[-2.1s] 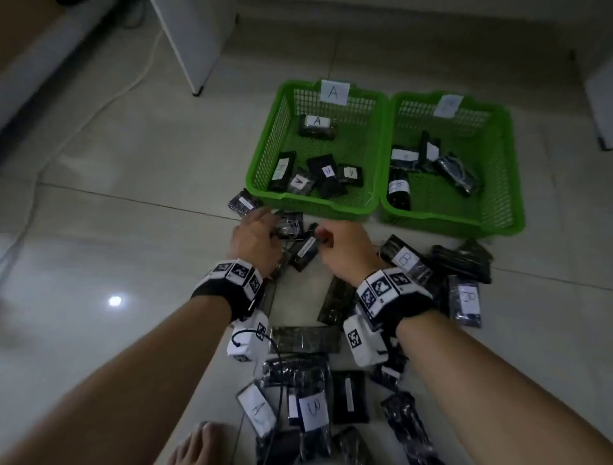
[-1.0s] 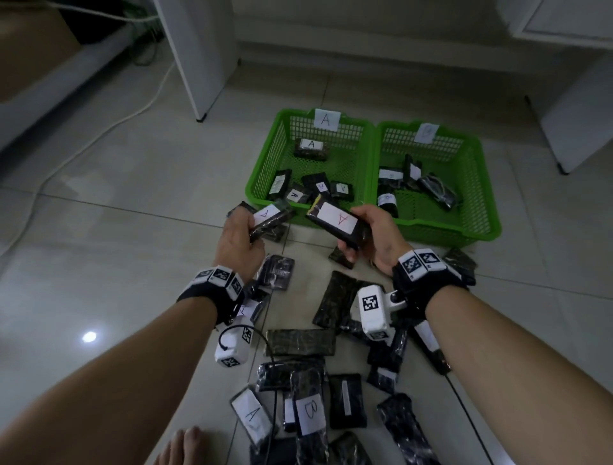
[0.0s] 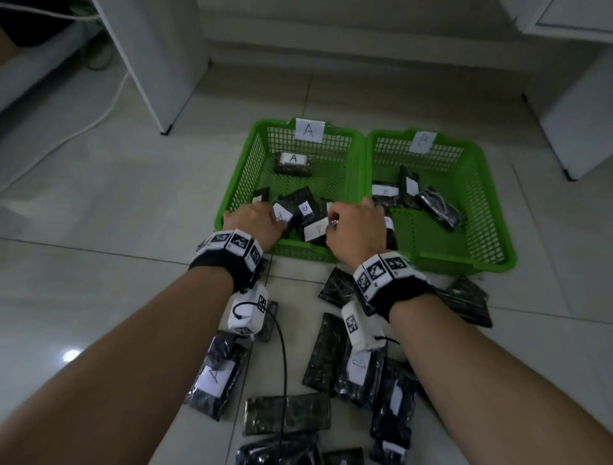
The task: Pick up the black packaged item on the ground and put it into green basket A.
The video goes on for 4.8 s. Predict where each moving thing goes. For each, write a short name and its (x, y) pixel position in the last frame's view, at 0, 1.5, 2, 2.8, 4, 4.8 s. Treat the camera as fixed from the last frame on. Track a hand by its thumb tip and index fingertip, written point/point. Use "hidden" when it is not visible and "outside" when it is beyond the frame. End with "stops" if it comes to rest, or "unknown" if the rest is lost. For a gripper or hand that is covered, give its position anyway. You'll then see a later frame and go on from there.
long black packet with red A label: (318, 228) (312, 242) (312, 242) hidden hidden hidden
small black labelled packet: hidden (192, 258) (270, 213) (292, 236) hidden hidden
small square black packet with A label: hidden (278, 275) (335, 227) (328, 238) stops
small black packet with A label: (221, 347) (221, 347) (221, 347) (221, 347) (206, 262) (305, 209)
small shiny black packet with B label: (269, 319) (269, 319) (269, 319) (269, 319) (278, 256) (407, 207)
left hand: (284, 219)/(267, 225) (181, 256)/(193, 257) (265, 216)/(270, 200) (211, 292)/(223, 279) (224, 274)/(199, 251) (304, 231)/(293, 219)
right hand: (331, 224)/(331, 223) (288, 268)/(276, 261) (339, 238)/(339, 214) (283, 291)/(275, 276) (299, 246)/(294, 248) (425, 205)/(422, 196)

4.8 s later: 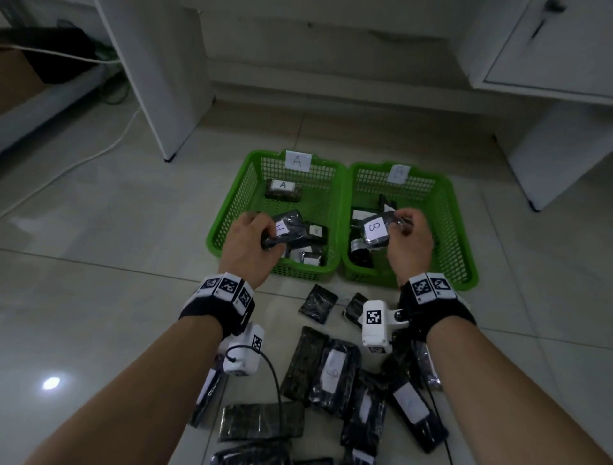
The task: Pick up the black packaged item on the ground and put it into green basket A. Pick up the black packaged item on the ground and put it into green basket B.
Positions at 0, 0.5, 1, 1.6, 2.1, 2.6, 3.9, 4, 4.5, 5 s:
small black packet with A label: (286, 228) (306, 237) (299, 240) (299, 240) hidden hidden hidden hidden hidden hidden
small shiny black packet with B label: (378, 229) (381, 258) (385, 262) stops
glossy black packet with large A label: (207, 391) (207, 391) (207, 391) (207, 347) (229, 265) (261, 221) (268, 235) stops
small square black labelled packet: (318, 303) (318, 303) (318, 303) (269, 312) (295, 271) (314, 255) stops
long dark packet with A label: (304, 363) (304, 363) (304, 363) (304, 363) (304, 363) (304, 363) (287, 353) (284, 343) (294, 257) (312, 226)
thick glossy black packet with B label: (334, 375) (334, 375) (334, 375) (334, 375) (334, 375) (334, 375) (344, 334) (351, 322) (384, 255) (411, 251)
left hand: (286, 248)/(276, 237) (309, 252)/(299, 250) (240, 299)/(230, 306) (223, 353)/(211, 337) (232, 275)/(230, 255) (267, 233)/(262, 211) (307, 345)/(282, 350) (290, 332)/(285, 338) (291, 268)/(278, 229) (310, 232)/(293, 215)
right hand: (393, 228)/(391, 220) (391, 254)/(393, 273) (313, 303)/(314, 299) (278, 297)/(273, 297) (305, 276)/(301, 246) (309, 255)/(310, 247) (331, 338)/(355, 313) (342, 319)/(362, 301) (406, 257)/(409, 250) (409, 257)/(430, 260)

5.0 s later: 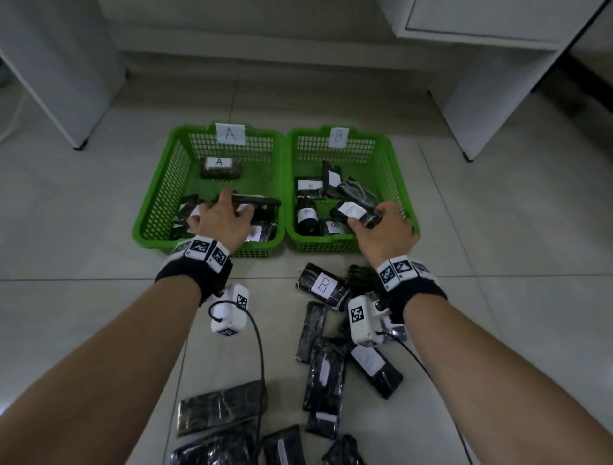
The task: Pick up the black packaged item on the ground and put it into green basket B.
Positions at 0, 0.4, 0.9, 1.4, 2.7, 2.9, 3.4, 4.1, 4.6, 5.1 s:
black packet with B label: (323, 286) (323, 286) (330, 289) (313, 261) (256, 203) stops
black wrapped packet with large B label: (361, 279) (361, 279) (365, 283) (399, 259) (332, 216) (335, 218) (335, 218) (335, 218) hidden hidden
shiny black packet with B label: (372, 324) (372, 324) (372, 324) (372, 324) (372, 324) (372, 324) (380, 321) (381, 283) (356, 224) (316, 205)
narrow black packet with A label: (311, 332) (311, 332) (311, 332) (311, 332) (311, 332) (311, 332) (324, 327) (317, 257) (246, 191) (238, 190)
left hand: (249, 207)/(230, 191) (258, 216)/(243, 209) (314, 304)/(327, 268) (311, 286)/(300, 250) (255, 222)/(243, 208) (291, 251)/(287, 246) (337, 340)/(317, 313) (303, 242)/(319, 226) (238, 194)/(223, 173) (242, 209)/(223, 189)
right hand: (353, 219)/(374, 219) (367, 231)/(374, 225) (358, 292)/(356, 273) (392, 238)/(393, 240) (344, 215)/(342, 209) (366, 247)/(368, 231) (379, 336)/(388, 309) (366, 303)/(389, 270) (341, 242)/(364, 217) (311, 219)/(321, 204)

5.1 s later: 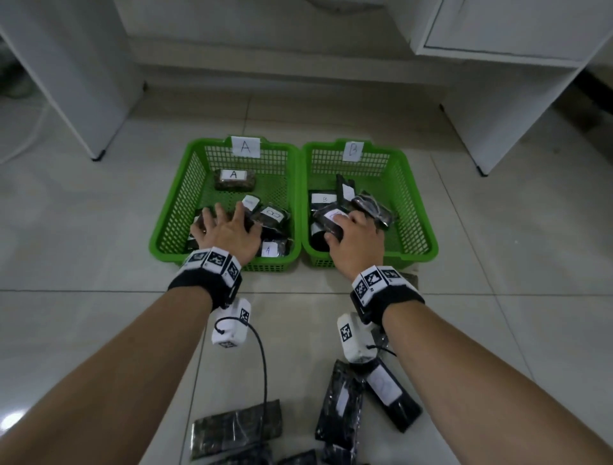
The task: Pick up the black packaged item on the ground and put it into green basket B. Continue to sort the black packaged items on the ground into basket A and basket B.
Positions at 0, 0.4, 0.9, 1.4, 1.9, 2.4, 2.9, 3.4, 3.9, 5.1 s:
flat black packet with small B label: (370, 342) (370, 342) (383, 332) (370, 323) (329, 295) (306, 259) (306, 227) (367, 209) hidden (375, 235)
small brownish packet with B label: (407, 290) (407, 290) (407, 290) (395, 304) (385, 307) (363, 274) (376, 240) hidden hidden hidden
long glossy black packet with B label: (341, 403) (341, 403) (341, 403) (341, 403) (341, 403) (341, 403) (341, 403) (341, 403) (341, 403) (318, 338)
flat long black packet with B label: (388, 391) (388, 391) (388, 391) (388, 391) (388, 391) (388, 391) (388, 391) (388, 391) (388, 391) (373, 321)
left hand: (258, 223)/(239, 203) (307, 227)/(303, 223) (393, 344)/(389, 310) (371, 351)/(363, 306) (333, 293)/(328, 277) (301, 270)/(312, 241) (305, 233)/(303, 199) (363, 227)/(354, 192) (378, 236)/(369, 215) (304, 317)/(314, 301)
right hand: (327, 234)/(337, 219) (385, 253)/(392, 241) (421, 336)/(417, 309) (403, 328)/(395, 294) (389, 290)/(379, 307) (377, 272)/(362, 275) (377, 251)/(385, 229) (403, 242)/(409, 254) (406, 254)/(408, 250) (363, 302)/(367, 310)

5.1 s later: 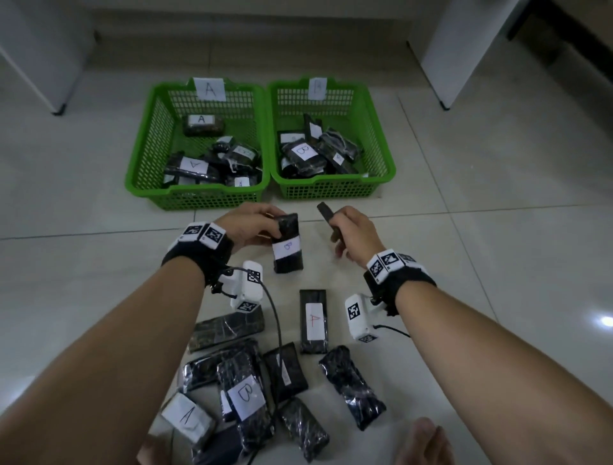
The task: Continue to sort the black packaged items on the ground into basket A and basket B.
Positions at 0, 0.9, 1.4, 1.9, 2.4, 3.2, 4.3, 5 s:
long glossy black packet with B label: (286, 244) (271, 164) (283, 141) (305, 125) (317, 134) hidden hidden hidden
flat long black packet with B label: (329, 219) (318, 166) (345, 146) (348, 152) stops
flat long black packet with red A label: (313, 321) (313, 321) (313, 321) (313, 321) (313, 321) (313, 321) (257, 205) (242, 144)
long olive-black packet with A label: (226, 328) (226, 328) (226, 328) (226, 328) (226, 328) (226, 328) (193, 191) (168, 144)
left hand: (276, 234)/(284, 221) (279, 185)/(266, 150) (282, 159)/(272, 131) (310, 143)/(295, 125) (320, 148)/(306, 126) (265, 309)/(255, 290) (165, 168)/(176, 167) (179, 151)/(152, 142)
right hand: (327, 217)/(332, 225) (303, 171)/(310, 159) (344, 165)/(354, 138) (352, 158)/(356, 164) (348, 159)/(351, 156) (288, 310)/(314, 286) (274, 196)/(262, 194) (234, 162)/(240, 141)

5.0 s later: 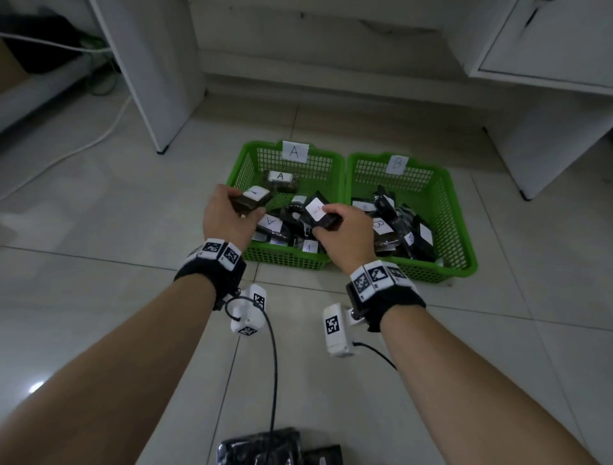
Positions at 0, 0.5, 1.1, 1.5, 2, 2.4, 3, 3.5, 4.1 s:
flat long black packet with red A label: (321, 211) (297, 214) (300, 215) (300, 215) (300, 215) (300, 215) (300, 215) (300, 215) hidden
long olive-black packet with A label: (251, 198) (243, 226) hidden hidden hidden hidden hidden hidden hidden
long glossy black packet with blue A label: (257, 447) (257, 447) (257, 447) (250, 438) (221, 366) (216, 318) (238, 234) (284, 199) (320, 200)
long clear-wrapped black packet with B label: outside outside outside outside (252, 388) (285, 336) (301, 274) (351, 223) (377, 211)
left hand: (263, 210)/(241, 198) (248, 248)/(242, 228) (225, 420)/(230, 414) outside/(234, 426) (216, 367)/(209, 380) (195, 333)/(214, 337) (240, 251)/(230, 246) (275, 211)/(265, 207) (324, 206)/(315, 194)
right hand: (313, 230)/(321, 210) (295, 235)/(300, 219) (257, 446)/(264, 417) outside/(271, 434) (227, 396)/(265, 343) (272, 341)/(285, 308) (298, 295)/(313, 260) (353, 237)/(361, 223) (374, 230)/(377, 214)

